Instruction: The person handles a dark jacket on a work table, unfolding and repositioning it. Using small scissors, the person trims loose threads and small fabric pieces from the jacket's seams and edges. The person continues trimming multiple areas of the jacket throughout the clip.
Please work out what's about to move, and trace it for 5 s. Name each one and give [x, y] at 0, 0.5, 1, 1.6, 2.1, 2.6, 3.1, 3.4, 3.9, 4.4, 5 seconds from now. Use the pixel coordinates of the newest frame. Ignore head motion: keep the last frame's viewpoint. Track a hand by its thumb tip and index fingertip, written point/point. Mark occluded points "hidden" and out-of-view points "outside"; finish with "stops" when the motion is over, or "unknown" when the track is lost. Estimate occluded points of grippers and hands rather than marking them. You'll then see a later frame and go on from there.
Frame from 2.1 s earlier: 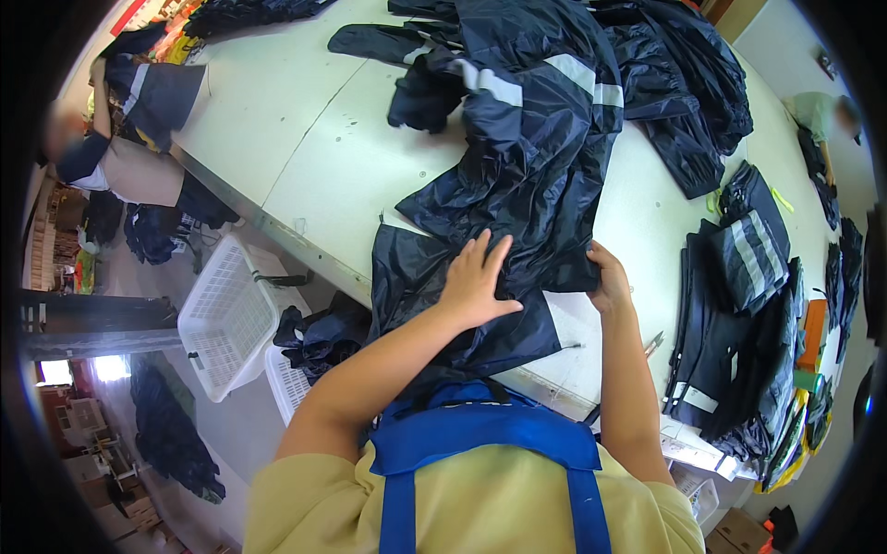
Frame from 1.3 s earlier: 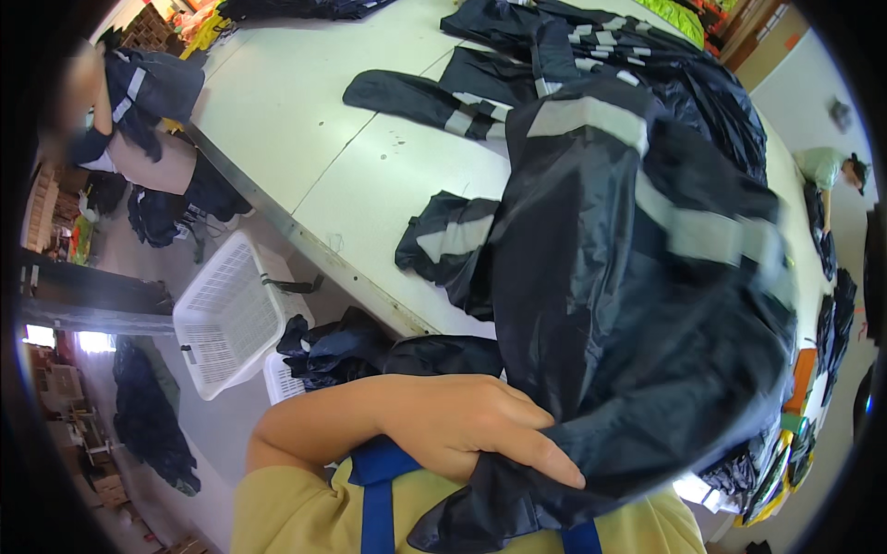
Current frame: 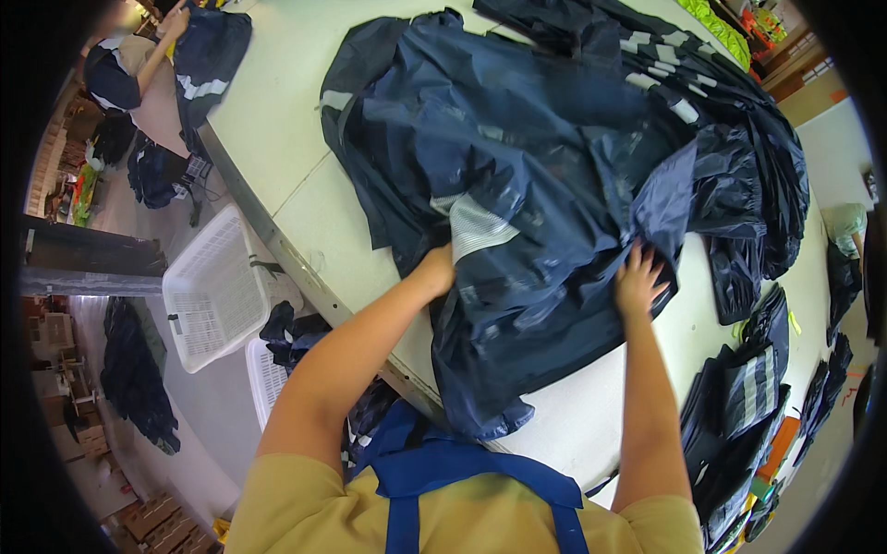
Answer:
dark navy jacket with reflective stripes: [506, 194] [510, 221] [485, 239] [477, 308] [484, 305] [494, 295] [486, 299] [496, 289] [494, 345] [486, 353] [506, 327]
left hand: [470, 257]/[468, 251] [385, 317]/[400, 309] [350, 392]/[399, 385] [415, 432]/[449, 435] [446, 450]/[449, 429] [430, 486]/[436, 456] [347, 407]/[324, 365] [369, 408]/[364, 397] [370, 413]/[362, 407] [365, 392]/[358, 381] [440, 444]/[472, 413]
right hand: [620, 263]/[637, 237] [589, 390]/[607, 376] [482, 370]/[494, 335] [487, 489]/[487, 466] [485, 508]/[497, 446] [578, 448]/[575, 437] [562, 443]/[574, 438] [595, 442]/[601, 433] [508, 466]/[518, 451] [485, 458]/[500, 439] [507, 353]/[513, 348]

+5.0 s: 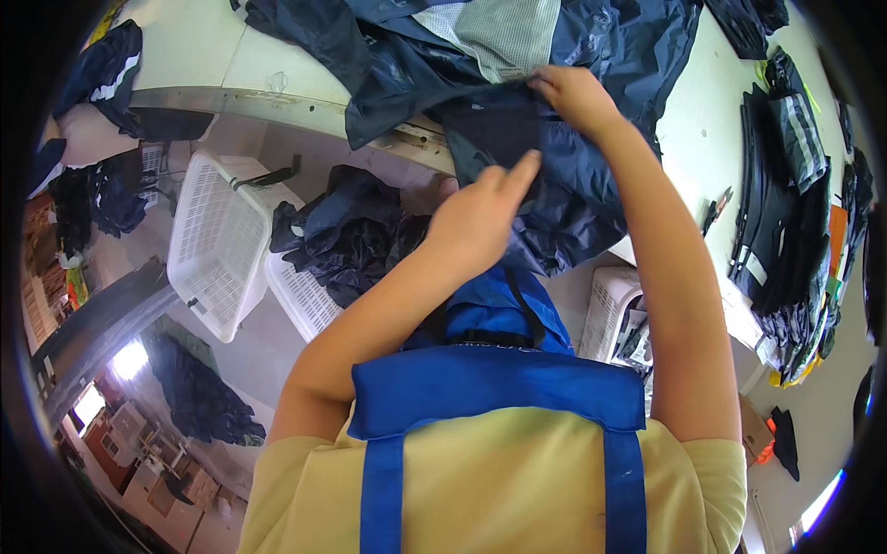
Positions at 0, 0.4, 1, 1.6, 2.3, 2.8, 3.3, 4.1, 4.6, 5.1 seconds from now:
dark navy jacket with reflective stripes: [520, 76] [522, 73] [524, 58] [513, 66] [508, 51] [499, 20] [498, 16] [490, 11] [490, 8] [485, 4]
left hand: [500, 221]/[524, 157] [537, 191]/[549, 154] [519, 154]/[526, 122] [505, 124]/[512, 117] [506, 168]/[521, 123] [523, 213]/[530, 190] [516, 161]/[514, 150] [523, 168]/[524, 158] [523, 154]/[522, 145] [509, 131]/[513, 96]
right hand: [534, 86]/[537, 84] [658, 172]/[693, 171] [523, 155]/[521, 120] [564, 261]/[579, 245] [558, 214]/[549, 190] [551, 177]/[582, 136] [537, 186]/[530, 163] [564, 118]/[573, 108] [576, 97]/[586, 84] [541, 111]/[541, 96]

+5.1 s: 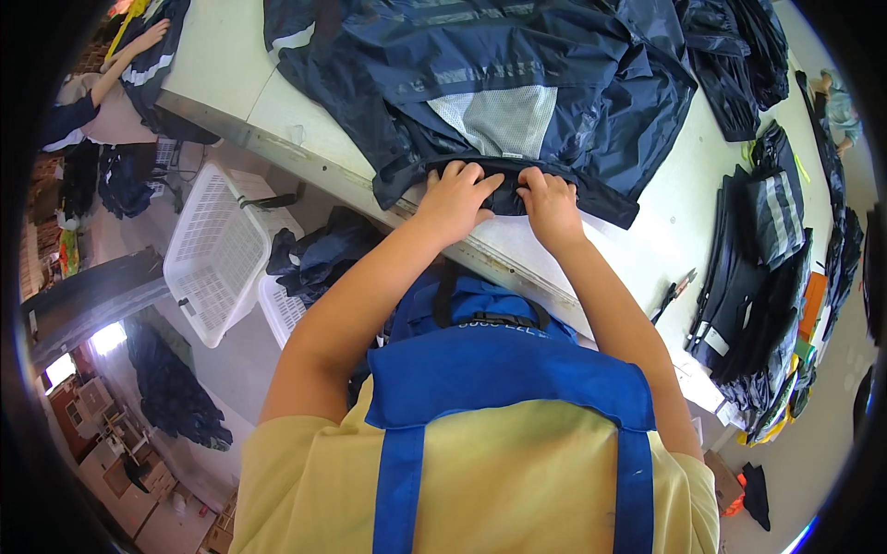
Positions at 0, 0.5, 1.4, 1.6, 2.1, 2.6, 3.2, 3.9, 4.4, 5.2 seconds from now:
dark navy jacket with reflective stripes: [485, 90] [481, 81] [495, 100] [495, 99] [492, 98] [485, 101] [483, 103] [515, 114] [544, 121] [547, 125]
small thread scissors with dark strap: [681, 284] [681, 284] [681, 284] [681, 284] [681, 284] [681, 284] [681, 284] [681, 284] [681, 284] [643, 259]
left hand: [489, 213]/[497, 180] [480, 199]/[483, 165] [542, 238]/[539, 230] [547, 245]/[538, 233] [500, 211]/[498, 213] [456, 218]/[456, 213] [408, 165]/[395, 137] [546, 203]/[529, 207] [556, 213]/[537, 217] [561, 204]/[545, 216]
right hand: [520, 197]/[522, 182] [534, 192]/[540, 184] [561, 242]/[563, 229] [560, 246]/[559, 236] [579, 244]/[583, 240] [566, 255]/[573, 243] [535, 232]/[544, 225] [600, 238]/[617, 206] [652, 228]/[640, 229] [679, 255]/[680, 232]

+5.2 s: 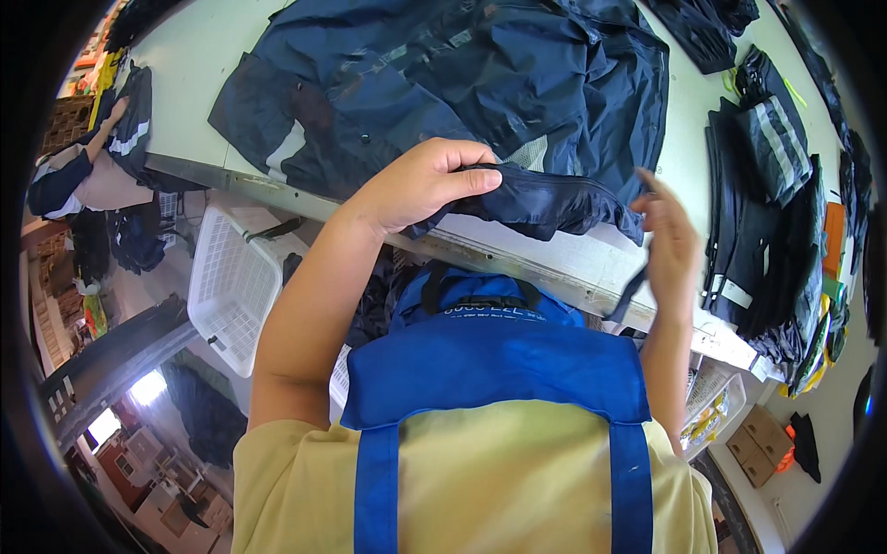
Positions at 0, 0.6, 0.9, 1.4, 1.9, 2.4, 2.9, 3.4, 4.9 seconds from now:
dark navy jacket with reflective stripes: [464, 104] [453, 99] [439, 95] [435, 101] [427, 98] [458, 126] [440, 130] [409, 134] [385, 149]
small thread scissors with dark strap: [629, 220] [553, 199] [584, 199] [565, 207] [574, 220] [635, 271] [498, 204] hidden [405, 312]
left hand: [498, 180]/[486, 196] [502, 185]/[486, 201] [510, 195]/[501, 206] [509, 195]/[498, 206] [519, 204]/[513, 206] [337, 183]/[328, 182] [317, 203]/[308, 203] [310, 215]/[298, 190] [285, 204]/[275, 167]
right hand: [661, 208]/[657, 182] [568, 211]/[572, 197] [563, 211]/[573, 181] [561, 223]/[574, 203] [547, 231]/[568, 171] [646, 277]/[633, 261] [489, 209]/[497, 199] [558, 200]/[564, 202] [401, 307]/[378, 306]

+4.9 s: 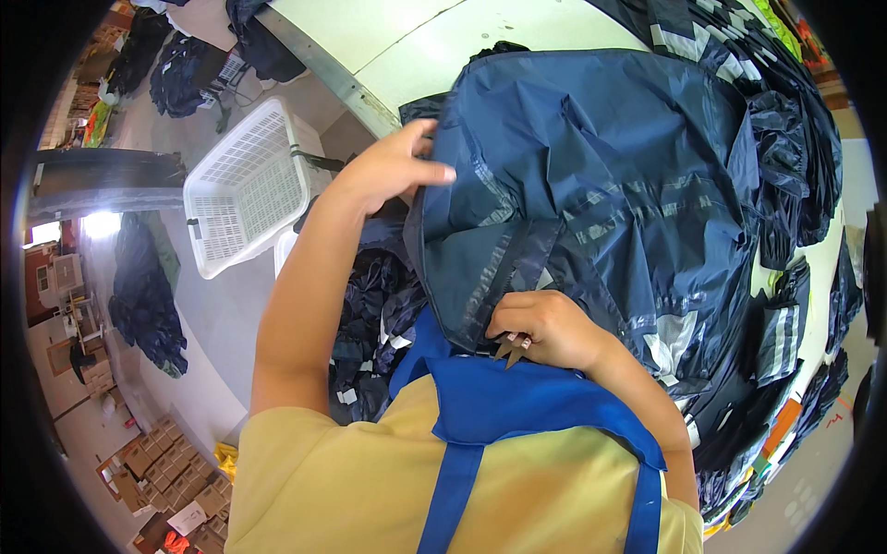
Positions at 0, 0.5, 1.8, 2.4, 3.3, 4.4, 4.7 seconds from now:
dark navy jacket with reflective stripes: [589, 208] [630, 235] [642, 269] [618, 258] [595, 231] [592, 234] [585, 215]
small thread scissors with dark strap: [514, 346] [570, 252] [602, 241] [612, 279] [550, 327] [571, 316] [646, 271]
left hand: [445, 173]/[440, 125] [506, 241]/[544, 196] [512, 279]/[572, 226] [486, 211]/[550, 148] [344, 265]/[375, 264] [520, 300]/[519, 296] [440, 239]/[451, 245]
right hand: [512, 340]/[499, 331] [566, 227]/[564, 200] [609, 256]/[628, 238] [580, 283]/[595, 257] [554, 304]/[554, 287] [567, 333]/[578, 301] [623, 276]/[638, 250]

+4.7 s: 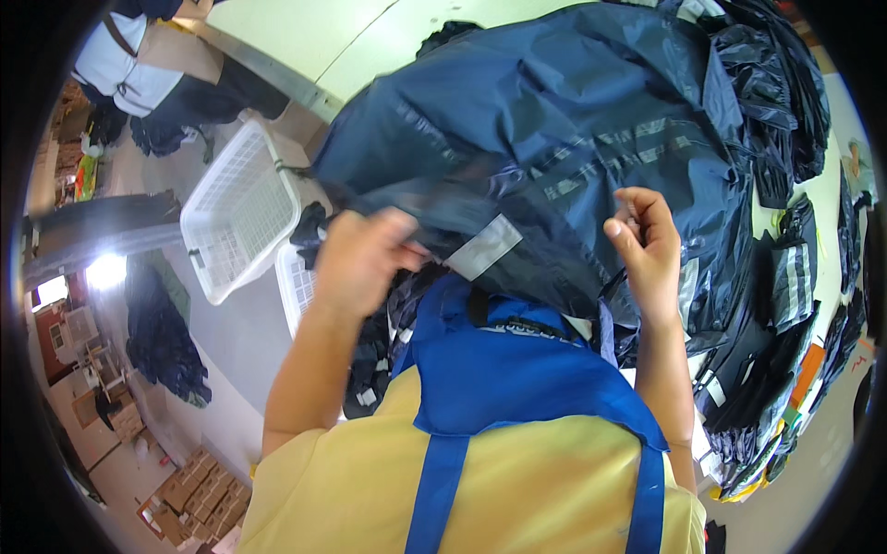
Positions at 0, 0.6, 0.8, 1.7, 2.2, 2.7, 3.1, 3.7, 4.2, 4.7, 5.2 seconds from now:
dark navy jacket with reflective stripes: [547, 166] [620, 164] [626, 171] [680, 165] [725, 207] [653, 196] [607, 204] [560, 234] [712, 224] [691, 239] [663, 206]
small thread scissors with dark strap: [628, 217] [599, 304] [648, 279] [784, 171] [788, 175] [793, 182] [716, 288] [622, 369] [745, 306] [751, 288] [757, 268]
left hand: [401, 214]/[416, 219] [614, 41]/[577, 3] [631, 35]/[597, 3] [689, 54]/[703, 73] [674, 62]/[642, 42] [599, 103]/[632, 119] [468, 64]/[531, 80] [590, 122]/[580, 71] [714, 184]/[724, 161] [703, 222]/[743, 150] [660, 122]/[687, 121]
right hand: [602, 225]/[616, 197] [601, 303]/[600, 275] [638, 276]/[644, 250] [779, 172]/[785, 157] [841, 254]/[829, 257] [764, 176]/[756, 153] [707, 297]/[717, 265] [633, 378]/[634, 368] [730, 302]/[725, 275] [733, 237]/[748, 203] [736, 251]/[732, 234]

